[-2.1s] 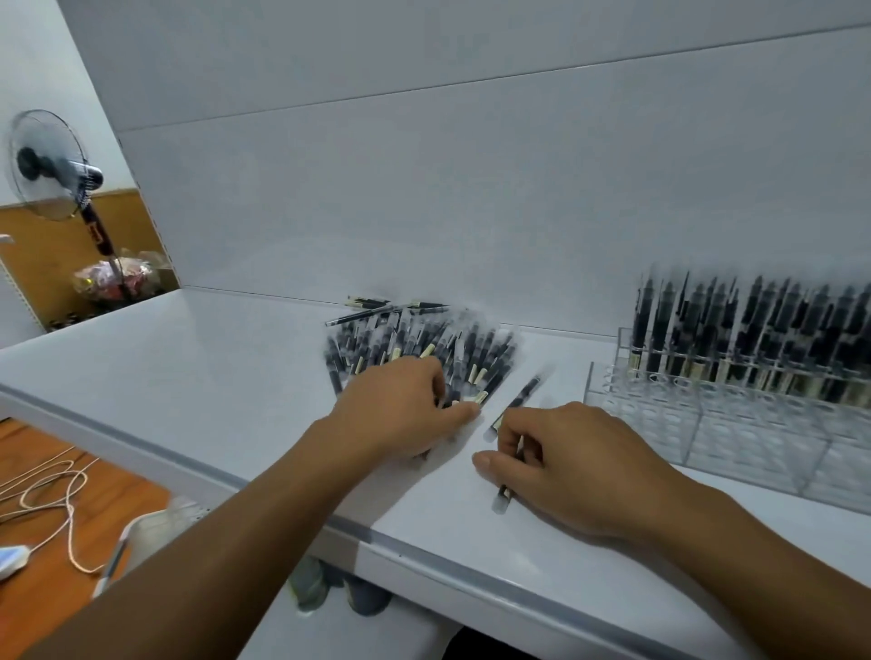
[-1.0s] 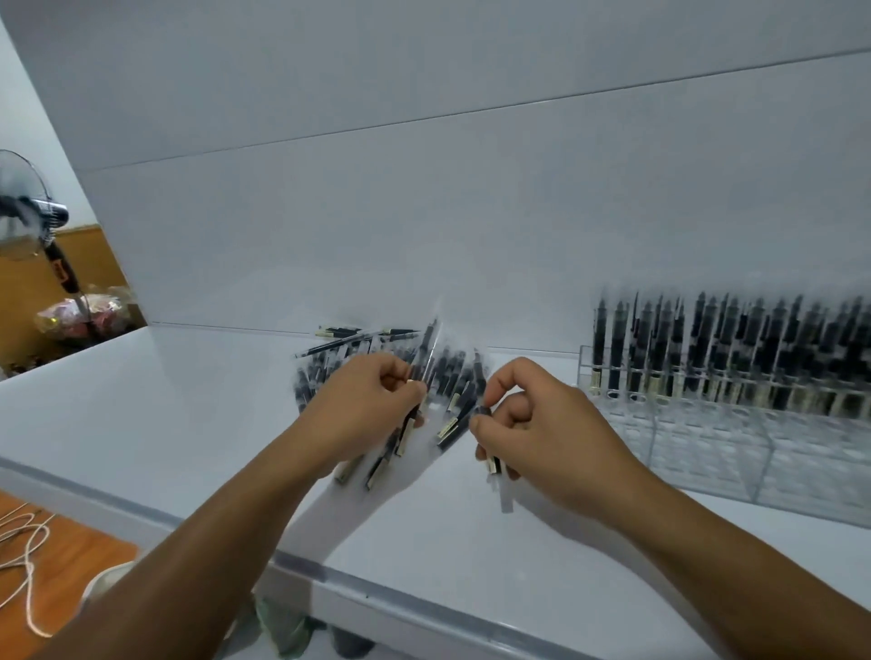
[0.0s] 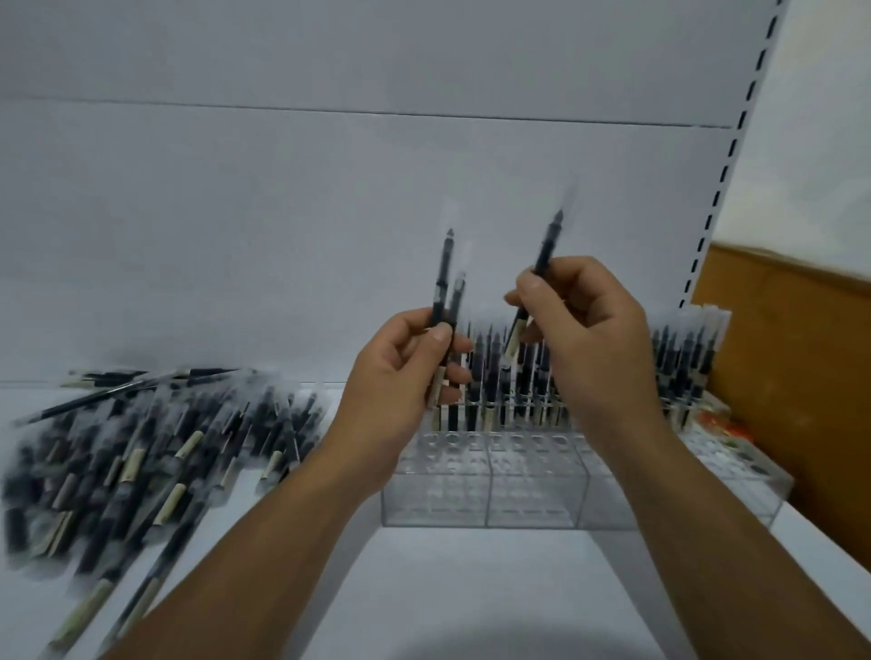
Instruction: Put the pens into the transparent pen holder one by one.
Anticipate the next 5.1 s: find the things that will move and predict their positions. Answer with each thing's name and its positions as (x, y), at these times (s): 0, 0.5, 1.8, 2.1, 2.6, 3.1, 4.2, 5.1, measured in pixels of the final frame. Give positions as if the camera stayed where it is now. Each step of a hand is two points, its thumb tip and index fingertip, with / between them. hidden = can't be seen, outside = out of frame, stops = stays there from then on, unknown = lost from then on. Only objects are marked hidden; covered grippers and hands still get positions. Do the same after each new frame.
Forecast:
black pen with clear cap: (539, 275) (535, 335) hidden hidden hidden hidden hidden hidden
black pen with clear cap: (449, 333) (464, 341) (507, 340) (583, 315) (545, 372) (544, 378) hidden hidden
black pen with clear cap: (441, 290) (463, 299) (499, 321) (497, 319) (508, 330) (508, 331) (552, 376) hidden
left hand: (442, 325)/(453, 314) (457, 341)/(469, 328) (479, 362)/(490, 346) (474, 360)/(484, 342) (486, 366)/(494, 344) (481, 366)/(487, 344) (527, 439)/(514, 395) (356, 399)/(365, 377)
right hand: (523, 275)/(521, 282) (525, 334)/(536, 319) (532, 319)/(527, 326) (593, 293)/(590, 294) (534, 346)/(538, 347) (535, 353)/(545, 361) (543, 353)/(555, 357) (537, 370)/(541, 379)

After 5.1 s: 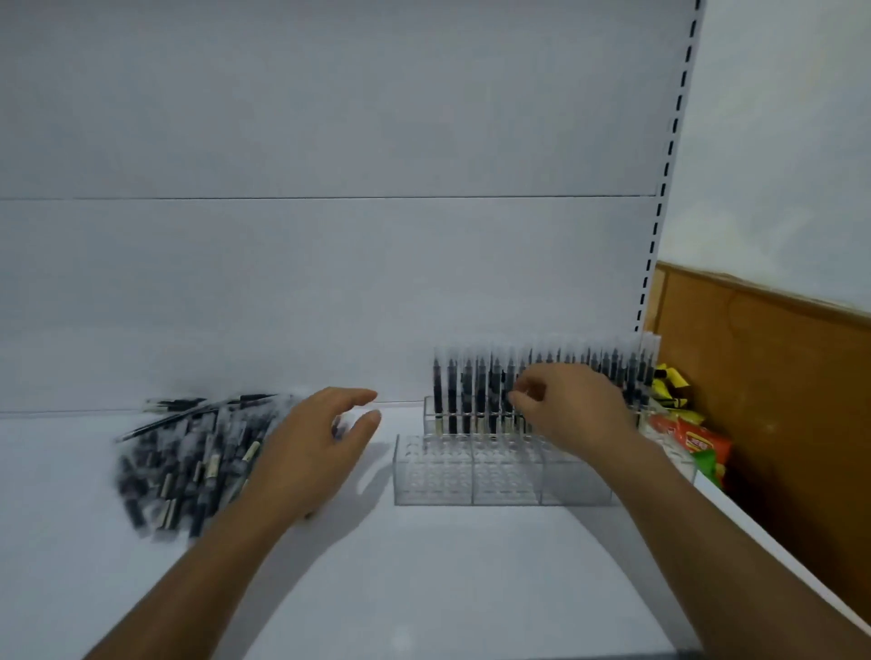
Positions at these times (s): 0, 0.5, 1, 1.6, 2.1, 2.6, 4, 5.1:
black pen with clear cap: hidden hidden hidden (379, 494) (367, 494) (349, 524) (561, 326) hidden
black pen with clear cap: hidden hidden hidden (301, 523) (294, 508) (319, 487) (507, 338) (518, 363)
black pen with clear cap: hidden hidden hidden (292, 514) (283, 503) (313, 480) (498, 327) (512, 350)
left hand: (378, 410)/(383, 395) (260, 514)/(272, 484) (259, 512)/(274, 491) (294, 537)/(310, 496) (281, 522)/(291, 501) (316, 478)/(305, 471) (504, 356)/(508, 343) (515, 379)/(519, 370)
right hand: (510, 386)/(514, 393) (280, 506)/(296, 473) (258, 566)/(277, 548) (321, 522)/(323, 505) (325, 520)/(337, 512) (337, 544)/(332, 530) (557, 327)/(556, 325) (532, 356)/(522, 359)

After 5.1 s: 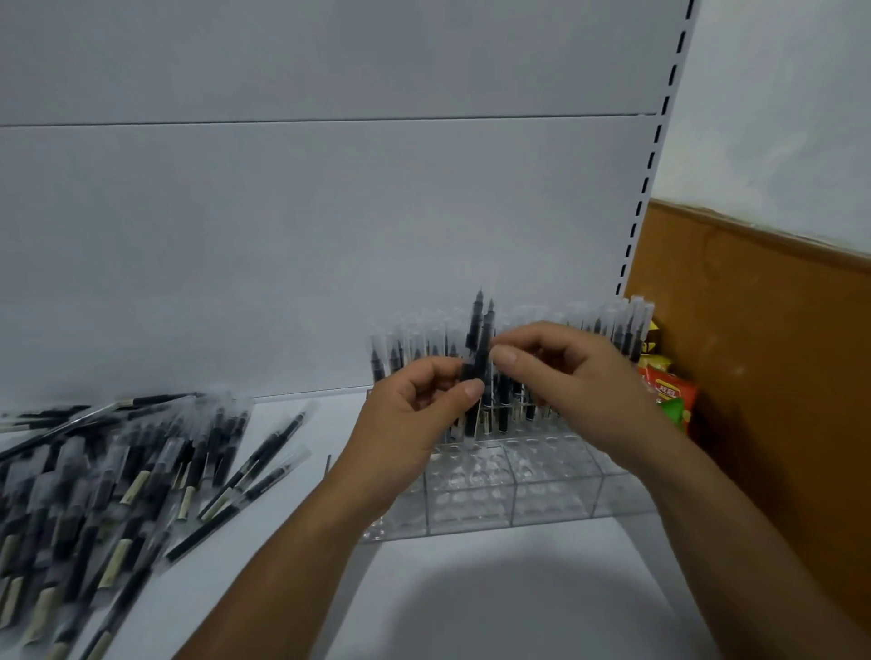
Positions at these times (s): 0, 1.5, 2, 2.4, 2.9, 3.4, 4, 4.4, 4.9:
black pen with clear cap: (480, 358) (531, 380) hidden hidden hidden hidden hidden hidden hidden
black pen with clear cap: (472, 340) (482, 351) (515, 370) (584, 321) (568, 345) (550, 380) hidden hidden hidden
black pen with clear cap: (231, 509) (231, 509) (231, 509) (231, 509) (231, 509) (231, 509) (231, 509) (231, 509) (217, 548)
left hand: (477, 381)/(482, 365) (482, 391)/(488, 376) (511, 399)/(522, 395) (495, 441)/(491, 393) (488, 453)/(485, 411) (487, 454)/(485, 419) (453, 405)/(465, 382) (214, 473)/(218, 438) (165, 509)/(181, 462)
right hand: (499, 354)/(487, 353) (525, 369)/(536, 373) (505, 369)/(514, 373) (580, 311)/(579, 306) (558, 330)/(566, 337) (534, 374)/(553, 380) (536, 391)/(546, 389) (257, 510)/(253, 481) (150, 620)/(182, 518)

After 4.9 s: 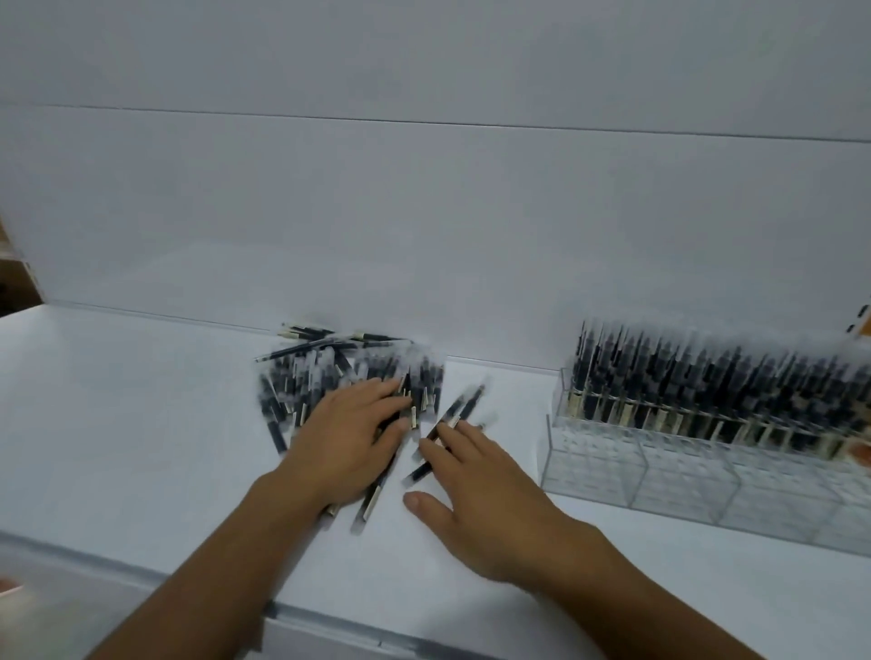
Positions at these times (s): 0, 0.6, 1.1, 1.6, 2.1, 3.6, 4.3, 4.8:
black pen with clear cap: (442, 456) (472, 545) (511, 563) (511, 498) (614, 476) (806, 368) hidden hidden
black pen with clear cap: (456, 419) (456, 419) (453, 464) (444, 451) (495, 396) (740, 377) (744, 373) outside
black pen with clear cap: (444, 420) (445, 437) (446, 452) (435, 445) (489, 376) (708, 361) (719, 362) (737, 379)
left hand: (409, 415)/(414, 386) (470, 437)/(439, 420) (463, 446)/(438, 445) (445, 447)/(433, 449) (516, 370)/(523, 386) (755, 372)/(768, 376) (783, 370)/(784, 376) (787, 383)/(766, 406)
right hand: (407, 488)/(418, 426) (454, 560)/(458, 528) (470, 573)/(506, 570) (508, 529)/(529, 520) (612, 469)/(617, 429) (808, 366)/(816, 365) (777, 377)/(764, 384) outside

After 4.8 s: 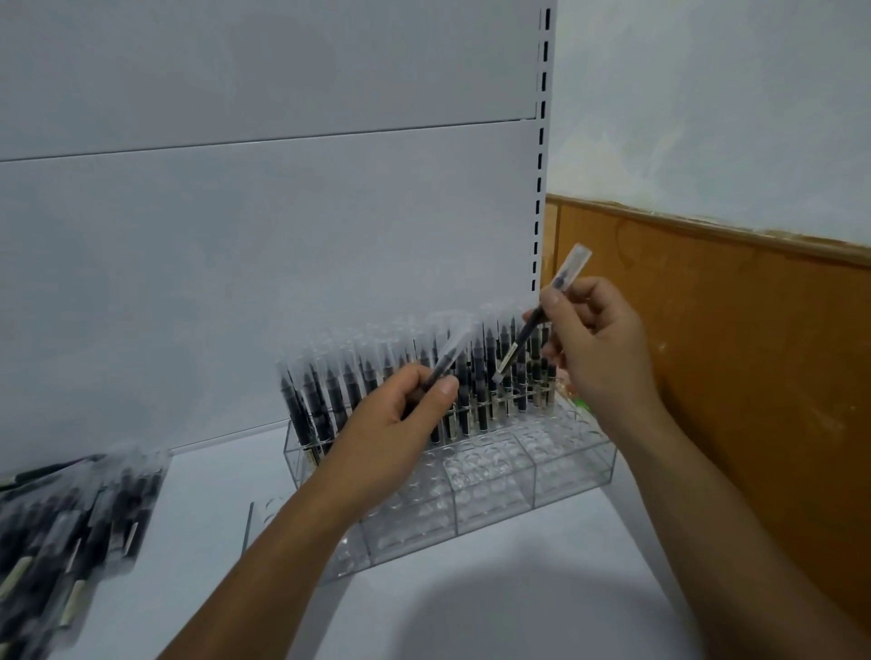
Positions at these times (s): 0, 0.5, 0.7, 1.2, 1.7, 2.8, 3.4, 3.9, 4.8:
black pen with clear cap: (540, 313) (500, 378) (503, 379) hidden hidden hidden hidden hidden hidden
black pen with clear cap: (434, 377) (435, 386) (432, 381) (462, 373) (542, 323) (527, 376) hidden hidden hidden
left hand: (449, 378)/(454, 401) (460, 398)/(461, 404) (458, 401)/(462, 399) (483, 422)/(479, 400) (496, 436)/(489, 398) (500, 439)/(490, 417) (219, 490)/(228, 445) outside outside/(116, 596)
right hand: (550, 293)/(547, 303) (488, 359)/(501, 366) (493, 361)/(509, 370) (479, 348)/(472, 351) (546, 303)/(543, 304) (504, 357)/(518, 361) (346, 419)/(370, 416) outside/(10, 605) outside

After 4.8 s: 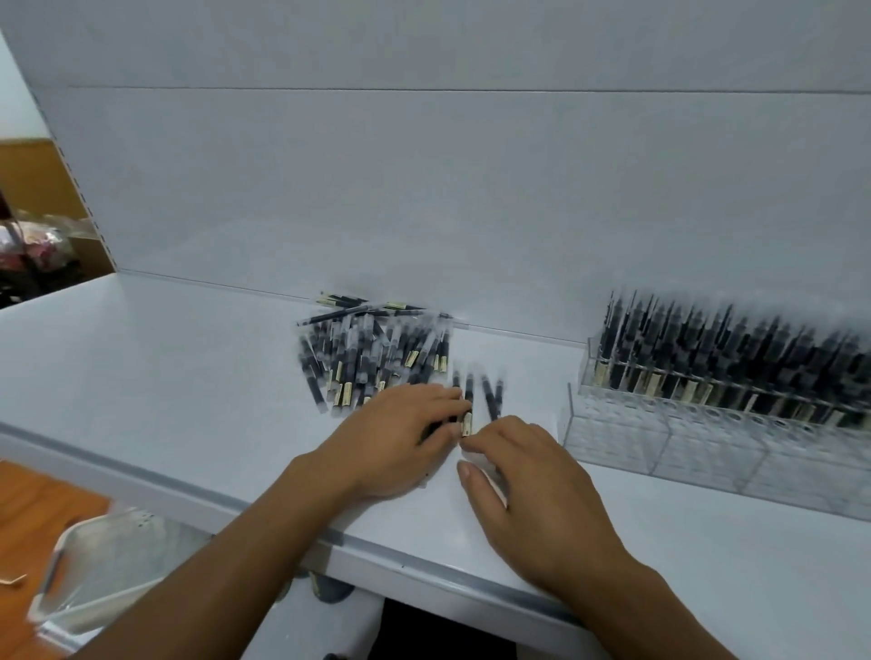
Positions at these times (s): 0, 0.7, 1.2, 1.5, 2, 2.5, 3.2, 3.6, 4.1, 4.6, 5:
black pen with clear cap: (497, 415) (489, 430) (526, 437) (517, 440) (502, 448) (557, 389) outside outside outside outside outside
black pen with clear cap: (468, 404) (474, 394) (482, 377) (484, 374) (482, 370) (513, 293) (800, 296) (843, 369) (823, 362) stops
black pen with clear cap: hidden hidden hidden hidden hidden (474, 353) (740, 375) (743, 389) (729, 383) stops
left hand: (462, 419)/(475, 392) (477, 388)/(464, 382) (487, 367)/(475, 375) (502, 364)/(463, 369) (484, 366)/(469, 365) (514, 290)/(494, 317) (780, 316)/(786, 342) (806, 361)/(797, 384) (788, 353)/(782, 369) (787, 351)/(785, 367) (788, 353)/(788, 366)
right hand: (458, 459)/(448, 435) (460, 461)/(452, 441) (466, 456)/(469, 439) (478, 457)/(470, 440) (494, 456)/(485, 452) (556, 418)/(557, 390) outside outside outside outside (868, 389)/outside

